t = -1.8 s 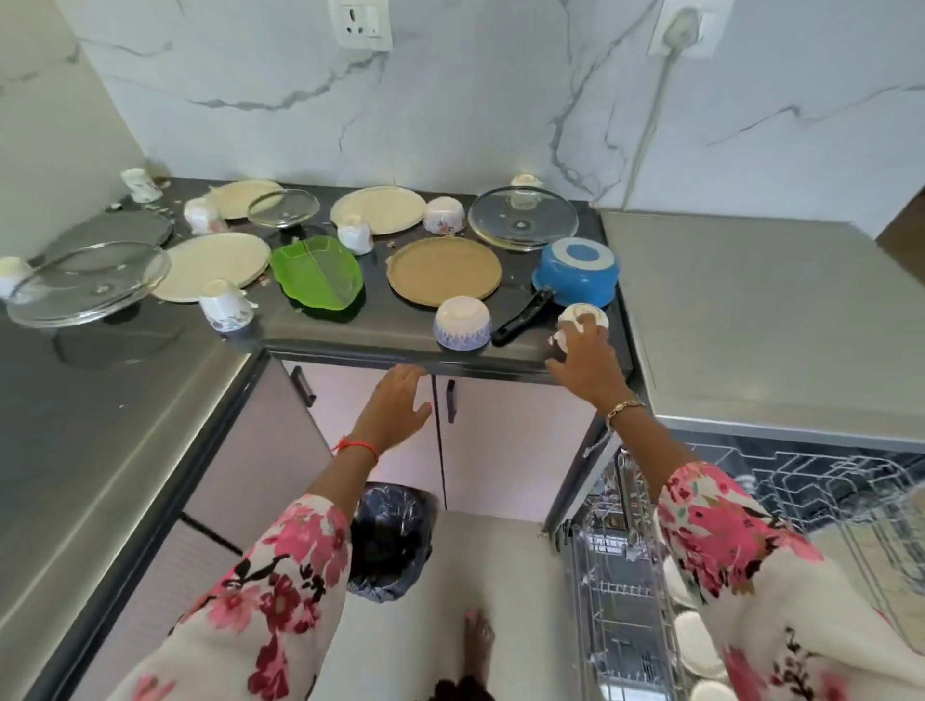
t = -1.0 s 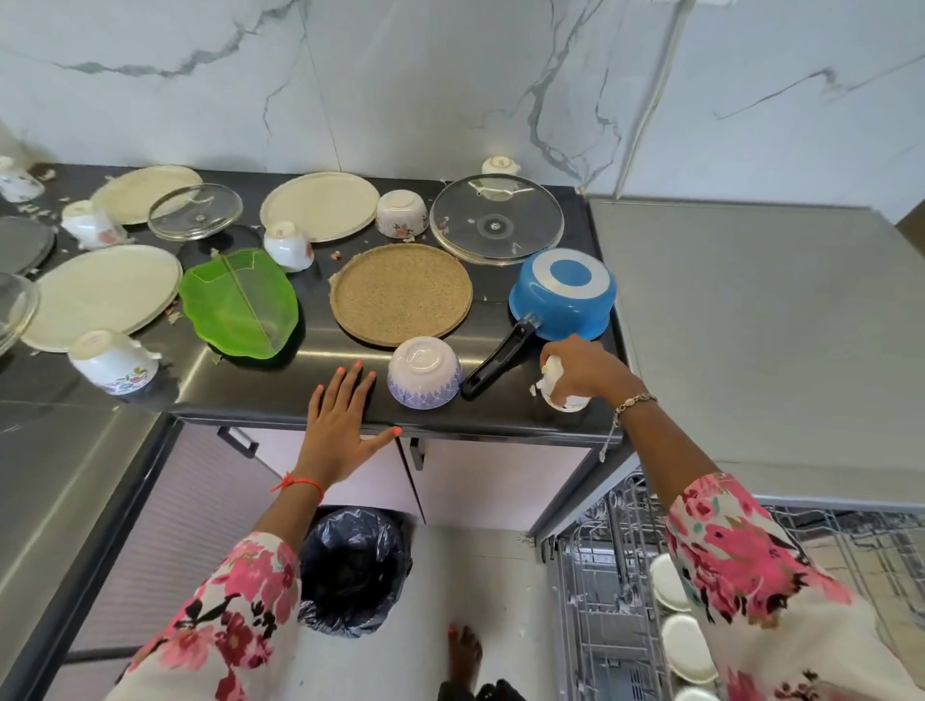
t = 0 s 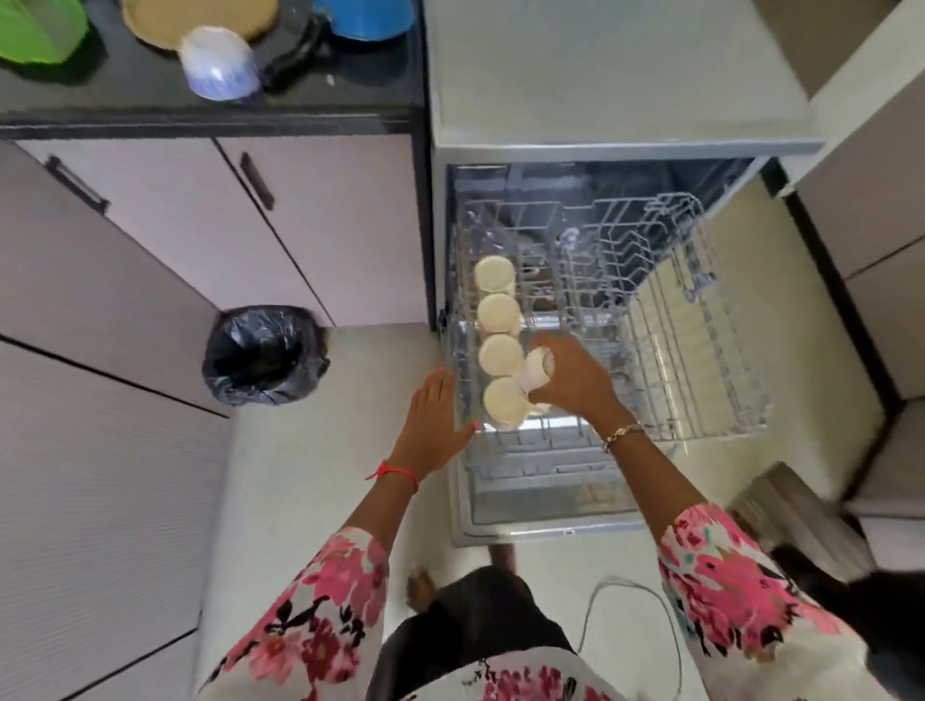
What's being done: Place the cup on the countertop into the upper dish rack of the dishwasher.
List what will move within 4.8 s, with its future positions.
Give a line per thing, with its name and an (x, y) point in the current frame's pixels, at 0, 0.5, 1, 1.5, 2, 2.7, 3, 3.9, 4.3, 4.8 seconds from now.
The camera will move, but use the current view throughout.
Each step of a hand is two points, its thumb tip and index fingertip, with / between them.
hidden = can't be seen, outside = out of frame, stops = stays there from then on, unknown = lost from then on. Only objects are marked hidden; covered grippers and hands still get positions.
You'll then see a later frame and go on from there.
white floral teacup: (536, 370) (578, 404) (567, 415) (563, 409) (559, 411) (558, 409) (560, 408) (563, 420) stops
left hand: (476, 417)/(448, 369) (496, 428)/(473, 385) (478, 435)/(472, 386) (477, 436)/(472, 386) (480, 437)/(475, 384) (480, 436)/(474, 386) (480, 436)/(474, 385) (479, 435)/(475, 384) (489, 422)/(470, 381) (220, 327)/(191, 309)
right hand: (527, 399)/(534, 346) (576, 426)/(575, 383) (584, 432)/(558, 399) (579, 433)/(553, 396) (574, 423)/(549, 391) (564, 428)/(547, 388) (559, 434)/(557, 386) (569, 448)/(563, 393) (556, 414)/(553, 373) (288, 292)/(290, 275)

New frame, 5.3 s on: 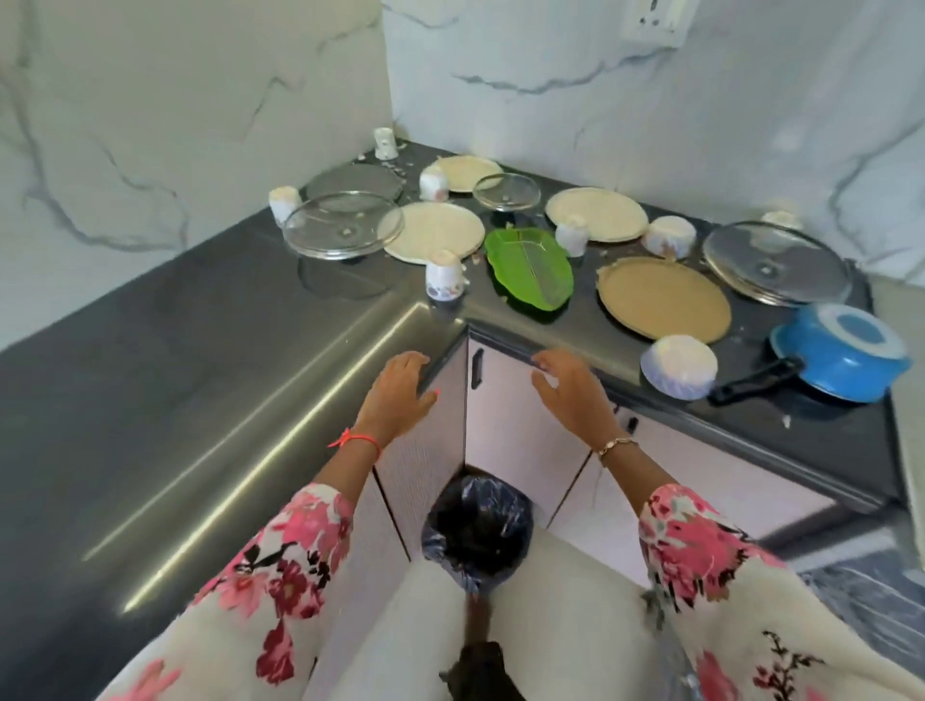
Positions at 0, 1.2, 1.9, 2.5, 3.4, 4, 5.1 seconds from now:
small white teacup: (572, 236) (584, 237) (636, 462) outside outside outside outside
white floral teacup: (445, 276) (445, 276) (506, 469) outside outside outside outside
left hand: (433, 390)/(422, 357) (447, 286)/(456, 262) (509, 494)/(515, 445) outside outside outside outside
right hand: (534, 373)/(538, 365) (582, 245)/(581, 221) (628, 478)/(626, 427) outside outside outside outside

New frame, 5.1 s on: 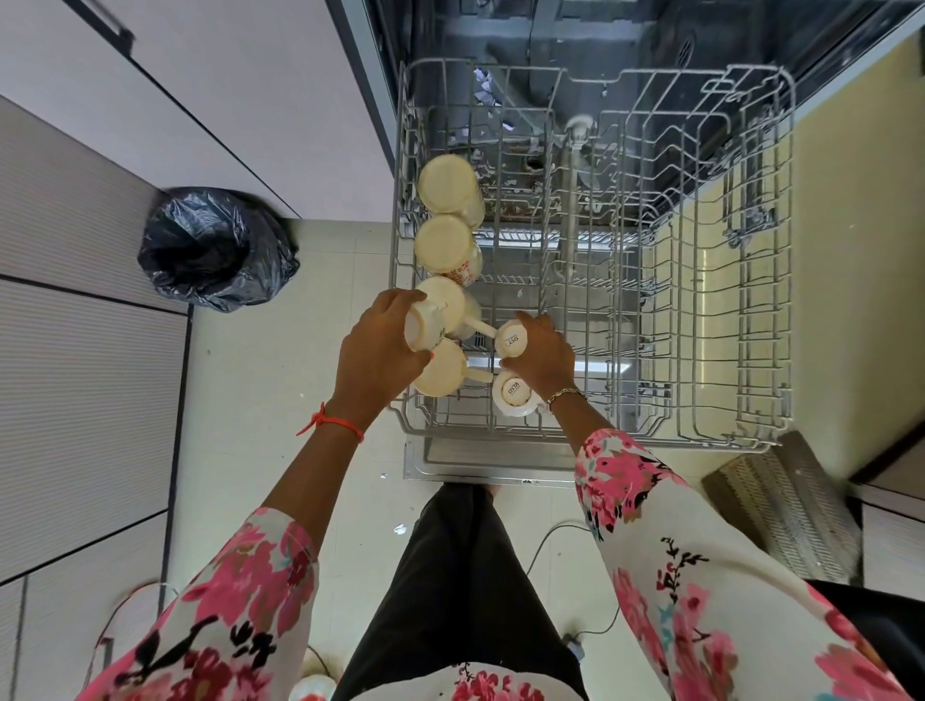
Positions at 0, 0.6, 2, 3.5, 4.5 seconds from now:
white floral teacup: (422, 325) (474, 308) (517, 295) (515, 291) hidden
left hand: (434, 355)/(419, 296) (481, 343)/(465, 233) (398, 325)/(381, 254) (398, 321)/(390, 276) (273, 256)/(249, 211)
right hand: (500, 364)/(517, 316) (464, 343)/(460, 267) (511, 312)/(526, 265) (505, 315)/(523, 263) (359, 220)/(373, 182)

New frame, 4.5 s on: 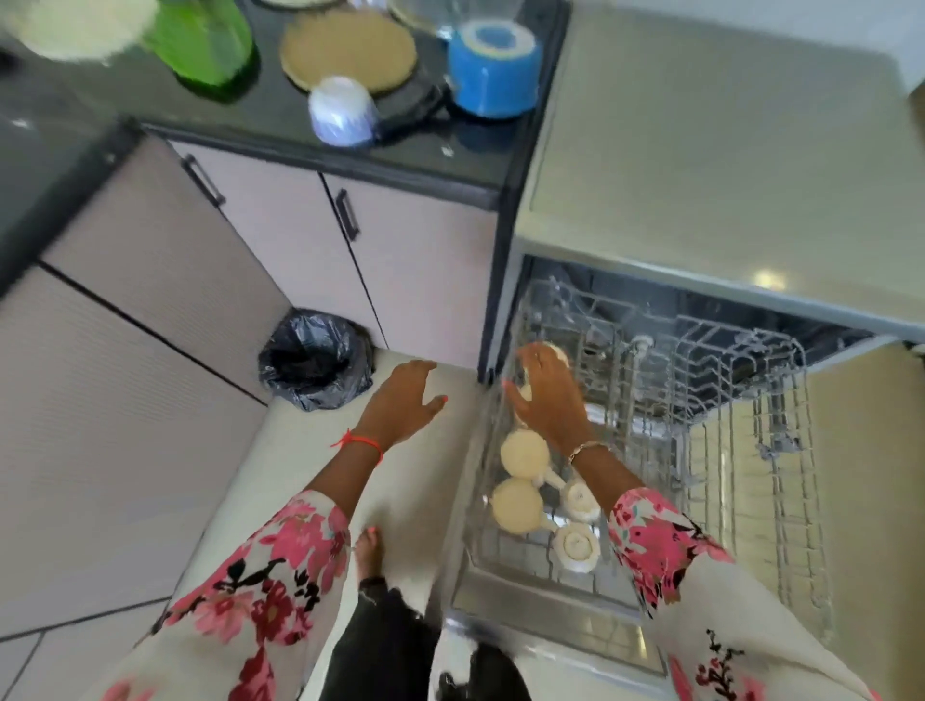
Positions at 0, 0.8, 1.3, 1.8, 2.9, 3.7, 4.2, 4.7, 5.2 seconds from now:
white teacup: hidden outside outside outside outside (425, 382) (634, 496) (624, 429) (593, 410)
left hand: (444, 396)/(432, 362) (174, 100)/(177, 93) (275, 9)/outside (314, 34)/(320, 15) (287, 35)/(285, 10) (357, 379)/(354, 345) (535, 464)/(520, 426) (505, 433)/(501, 390) (492, 423)/(493, 384)
right hand: (509, 386)/(522, 363) (279, 47)/(290, 54) outside outside outside (391, 386)/(421, 344) (613, 509)/(634, 472) (606, 436)/(625, 407) (573, 418)/(595, 391)

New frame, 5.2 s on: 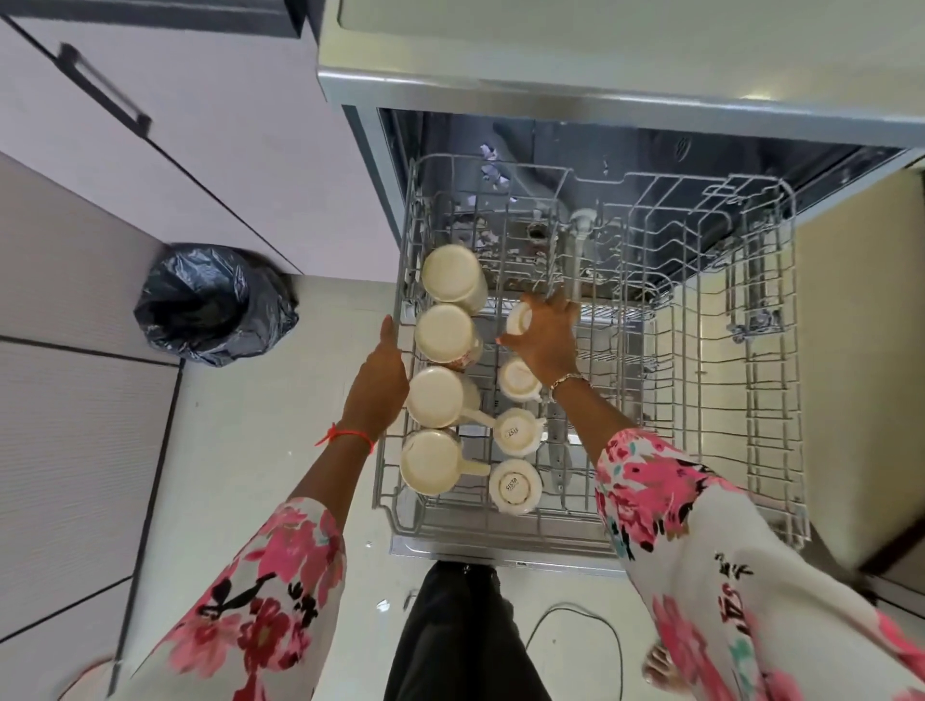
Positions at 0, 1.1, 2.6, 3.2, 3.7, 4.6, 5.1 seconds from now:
left hand: (386, 365)/(380, 313) (403, 366)/(383, 321) outside outside outside outside outside
right hand: (494, 337)/(520, 296) (501, 342)/(530, 292) outside outside outside outside outside

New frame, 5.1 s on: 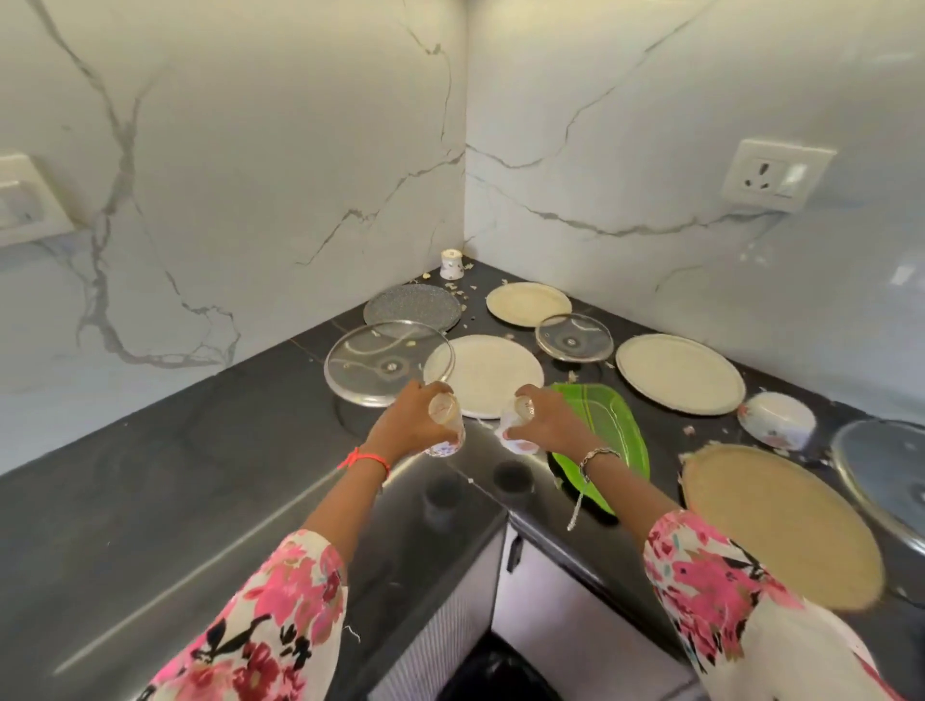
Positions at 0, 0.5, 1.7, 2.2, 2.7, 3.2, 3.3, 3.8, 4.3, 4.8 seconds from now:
white teacup with red flowers: (517, 425) outside hidden outside outside outside outside outside outside outside
white cup with beige base: (444, 423) outside hidden outside outside outside outside outside outside outside
left hand: (456, 439)/(451, 392) outside/(509, 698) unknown
right hand: (505, 437)/(519, 398) outside/(566, 661) unknown

